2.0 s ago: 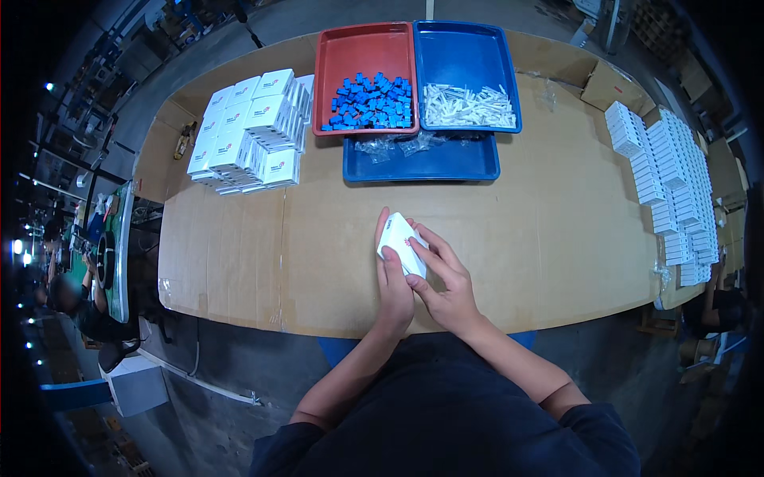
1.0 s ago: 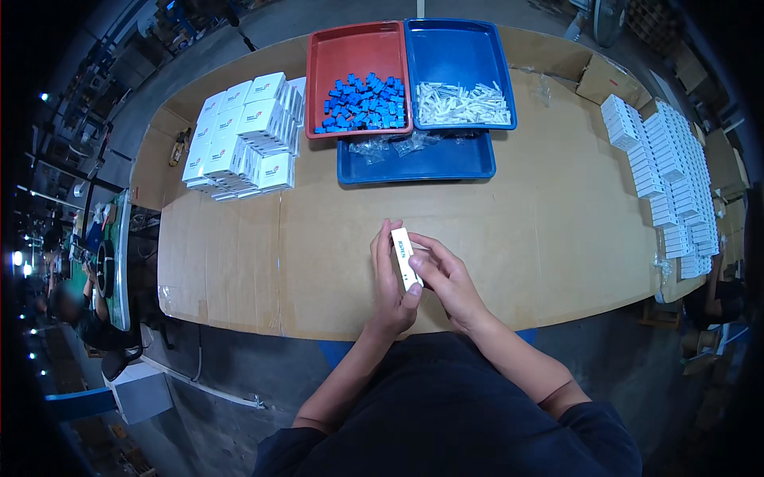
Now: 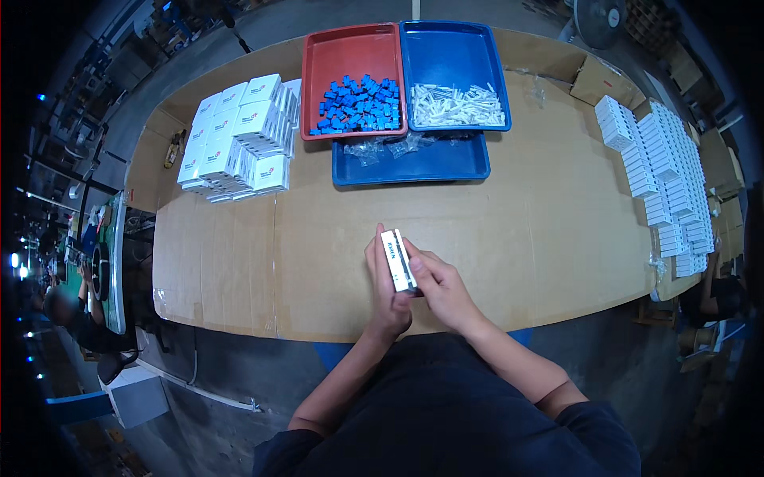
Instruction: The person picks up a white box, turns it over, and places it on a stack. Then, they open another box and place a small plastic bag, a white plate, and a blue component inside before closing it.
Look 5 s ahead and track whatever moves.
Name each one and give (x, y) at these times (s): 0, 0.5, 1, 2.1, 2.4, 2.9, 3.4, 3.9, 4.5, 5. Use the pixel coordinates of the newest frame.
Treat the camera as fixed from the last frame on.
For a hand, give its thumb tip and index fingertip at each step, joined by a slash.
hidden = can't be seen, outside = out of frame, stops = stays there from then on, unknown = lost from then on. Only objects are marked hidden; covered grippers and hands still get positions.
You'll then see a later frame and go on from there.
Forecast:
white square socket box base: (395, 261) (417, 281) (423, 278) (399, 258) stops
white square box cover: (407, 260) (426, 279) (455, 247) (435, 244) (446, 243) stops
small clear plastic bag: hidden hidden hidden hidden hidden (386, 163) (412, 247) (419, 263) stops
left hand: (395, 293)/(379, 230) (393, 250)/(432, 249) (390, 251)/(433, 252) (409, 276)/(382, 236) (409, 274)/(382, 235) (399, 267)/(379, 238) (394, 242)/(413, 231) (419, 269)/(422, 258) (412, 257)/(427, 254) (415, 260)/(428, 255)
right hand: (410, 265)/(402, 246) (413, 311)/(412, 247) (453, 253)/(447, 219) (430, 237)/(430, 224) (353, 190)/(369, 167) (387, 169)/(395, 166) (431, 254)/(431, 245) (433, 264)/(425, 255) (432, 270)/(433, 266) (430, 275)/(429, 270)

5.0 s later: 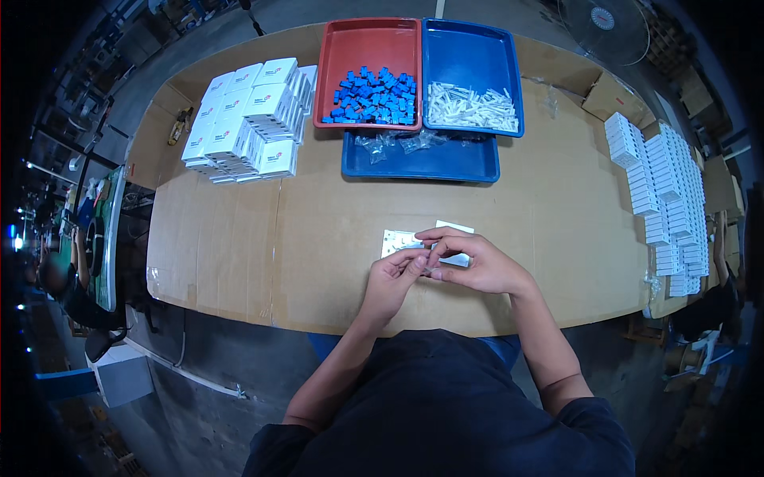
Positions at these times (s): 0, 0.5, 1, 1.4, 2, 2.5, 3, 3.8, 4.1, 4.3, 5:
small clear plastic bag: (426, 261) (427, 265) (423, 274) (422, 286) (416, 280) (410, 285) (405, 286) (404, 273) (413, 266) stops
small metal screw: hidden hidden hidden hidden hidden hidden hidden (460, 140) (428, 240) (426, 252) hidden
left hand: (421, 257)/(433, 253) (422, 259)/(436, 259) (418, 253)/(437, 265) (419, 260)/(438, 273) (406, 254)/(431, 265) (401, 269)/(423, 268) (396, 276)/(415, 273) (392, 259)/(412, 257) (399, 249)/(423, 252) (406, 250)/(430, 256) (410, 251)/(431, 253)
right hand: (435, 274)/(435, 268) (436, 277)/(427, 271) (435, 285)/(427, 278) (437, 293)/(436, 295) (449, 233)/(439, 230) (460, 100)/(455, 97) (459, 98)/(459, 96) (465, 141)/(462, 135) (438, 241)/(434, 236) (436, 249)/(432, 244) (413, 257)/(415, 272)

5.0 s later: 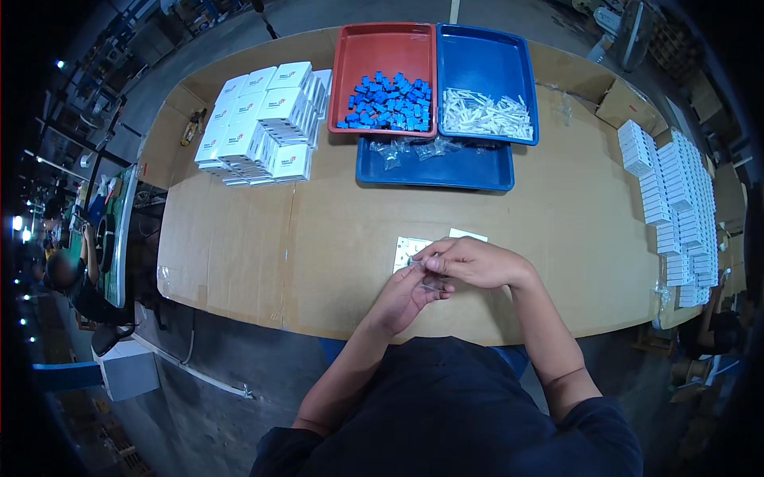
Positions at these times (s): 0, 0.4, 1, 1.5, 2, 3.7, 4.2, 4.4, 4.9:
small clear plastic bag: (431, 278) (431, 277) (423, 294) (428, 291) (426, 285) (438, 292) (432, 295) (431, 294) (438, 295)
white plastic wall plug: hidden hidden hidden hidden (533, 97) (436, 295) (430, 303) stops
left hand: (423, 260)/(444, 262) (418, 260)/(443, 264) (409, 279)/(436, 285) (415, 276)/(440, 281) (410, 268)/(438, 270) (433, 269)/(453, 273) (422, 276)/(448, 285) (420, 277)/(445, 284) (426, 279)/(450, 286)
right hand: (426, 267)/(428, 282) (439, 247)/(437, 254) (466, 97)/(462, 95) (473, 105)/(470, 95) (543, 101)/(533, 75) (440, 273)/(440, 288) (478, 114)/(475, 112) (458, 106)/(458, 103) (447, 110)/(449, 107)

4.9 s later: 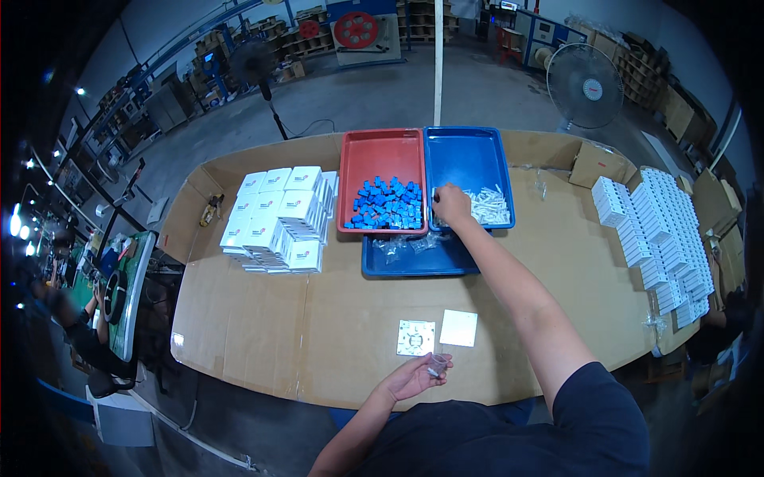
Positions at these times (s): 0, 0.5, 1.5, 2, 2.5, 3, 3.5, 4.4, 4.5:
white plastic wall plug: hidden (456, 164) (440, 340) (435, 345) hidden hidden hidden hidden hidden
right hand: (437, 204)/(438, 200) (463, 162)/(457, 163) (444, 336)/(441, 334) (440, 343)/(433, 347) (433, 343)/(428, 348) (431, 343)/(427, 351) (456, 263)/(453, 265) (446, 196)/(443, 189) (450, 194)/(448, 185)

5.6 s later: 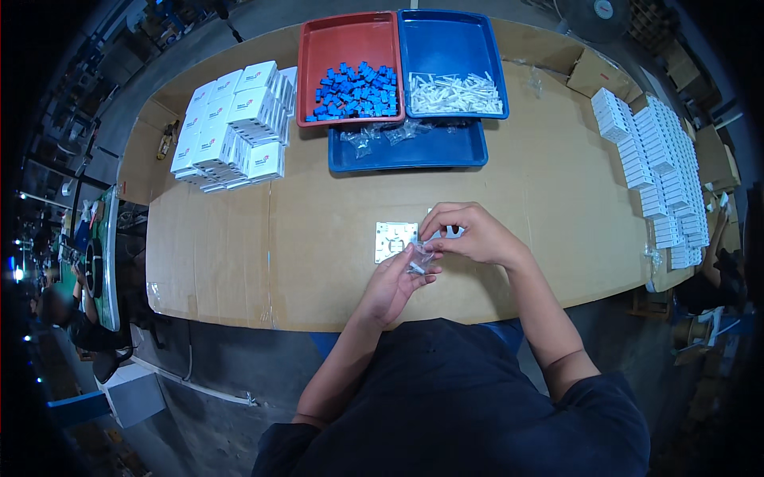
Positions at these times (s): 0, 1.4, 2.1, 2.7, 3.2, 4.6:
small clear plastic bag: (419, 259) (416, 265) (412, 271) (410, 253) (414, 255) (407, 248)
thin translucent plastic sleeve: hidden hidden (484, 80) (456, 149) (422, 240) hidden
left hand: (404, 245)/(429, 246) (405, 252)/(428, 250) (404, 260)/(426, 255) (394, 243)/(420, 237) (395, 242)/(422, 240) (397, 245)/(400, 237)
right hand: (431, 247)/(428, 240) (480, 123)/(476, 118) (480, 96)/(481, 89) (476, 153)/(473, 149) (437, 238)/(433, 233) (413, 244)/(411, 226)

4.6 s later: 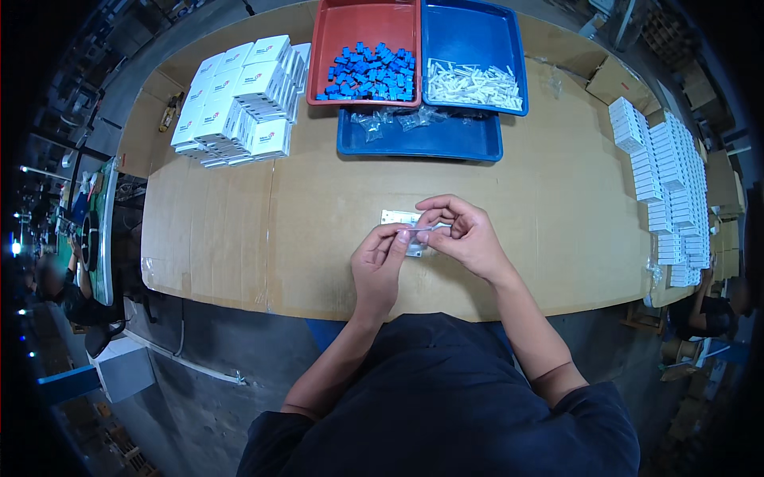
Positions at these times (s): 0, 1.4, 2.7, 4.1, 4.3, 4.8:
small clear plastic bag: (414, 240) (415, 245) (412, 251) (426, 242) (430, 244) (420, 243)
right hand: (421, 237)/(421, 218) (426, 245)/(425, 239) (431, 249)/(429, 241) (427, 248)/(424, 236) stops

